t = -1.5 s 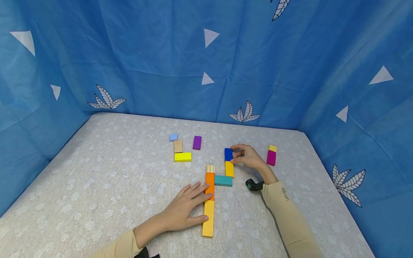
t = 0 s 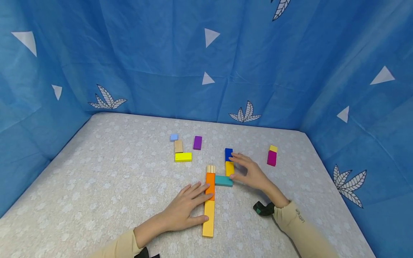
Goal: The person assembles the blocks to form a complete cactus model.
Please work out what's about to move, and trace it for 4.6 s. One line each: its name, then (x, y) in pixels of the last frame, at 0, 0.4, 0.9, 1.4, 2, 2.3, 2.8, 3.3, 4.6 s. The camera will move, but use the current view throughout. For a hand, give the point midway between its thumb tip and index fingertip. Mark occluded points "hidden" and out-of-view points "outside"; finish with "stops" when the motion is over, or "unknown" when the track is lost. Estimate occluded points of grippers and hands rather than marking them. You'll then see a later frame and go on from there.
purple rectangular block: (197, 143) (197, 143) (197, 143) (197, 143) (197, 143) (197, 143) (198, 143) (198, 144) (211, 157)

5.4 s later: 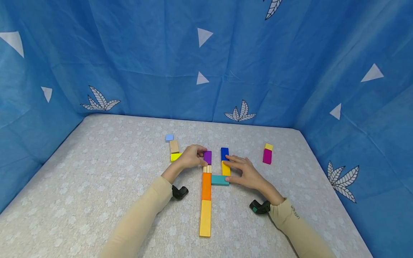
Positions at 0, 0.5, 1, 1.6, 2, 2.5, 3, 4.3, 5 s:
left hand: (207, 158) (207, 158) (207, 158) (208, 157) (210, 165) (209, 177) (209, 184) unknown

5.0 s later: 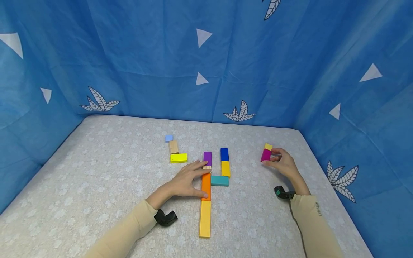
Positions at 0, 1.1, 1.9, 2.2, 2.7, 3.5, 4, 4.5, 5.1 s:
magenta rectangular block: (266, 156) (263, 152) (230, 136) (216, 136) (209, 142) (208, 145) stops
right hand: (269, 156) (267, 153) (231, 136) (217, 137) (210, 141) stops

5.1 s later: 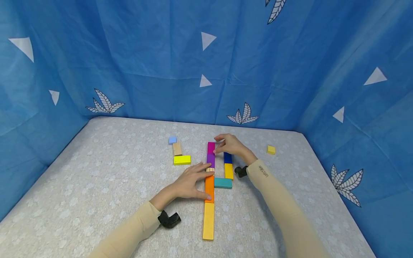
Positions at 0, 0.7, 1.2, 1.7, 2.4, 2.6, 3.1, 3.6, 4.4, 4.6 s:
small pale yellow square block: (271, 150) (271, 150) (271, 150) (271, 150) (270, 149) (270, 149) (270, 149) (258, 137) (223, 128) (218, 129)
right hand: (213, 146) (240, 140) (266, 138) (275, 144) (275, 150) (275, 150) (274, 149) (263, 137) (226, 129) (220, 129)

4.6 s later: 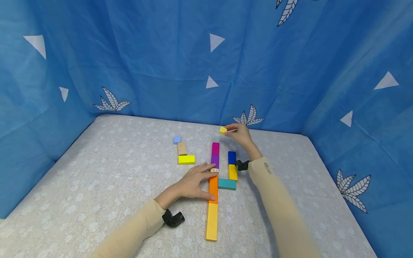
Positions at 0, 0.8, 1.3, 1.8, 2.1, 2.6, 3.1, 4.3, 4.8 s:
small pale yellow square block: (223, 130) (217, 137) stops
right hand: (225, 130) (218, 136) (218, 138) (218, 140) (218, 139) (227, 135) (237, 142) (233, 173) (232, 176)

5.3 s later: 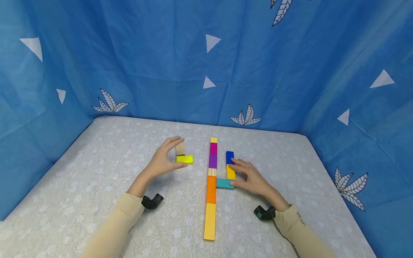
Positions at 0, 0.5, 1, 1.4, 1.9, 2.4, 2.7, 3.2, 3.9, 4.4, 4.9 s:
bright lemon-yellow rectangular block: (185, 160) (185, 160) (185, 160) (184, 160) (185, 157) (196, 160) (199, 164) (200, 166) stops
left hand: (185, 153) (177, 156) (177, 161) (177, 162) (177, 158) (188, 161) (192, 164) (193, 166) (193, 168) (191, 165) (178, 153)

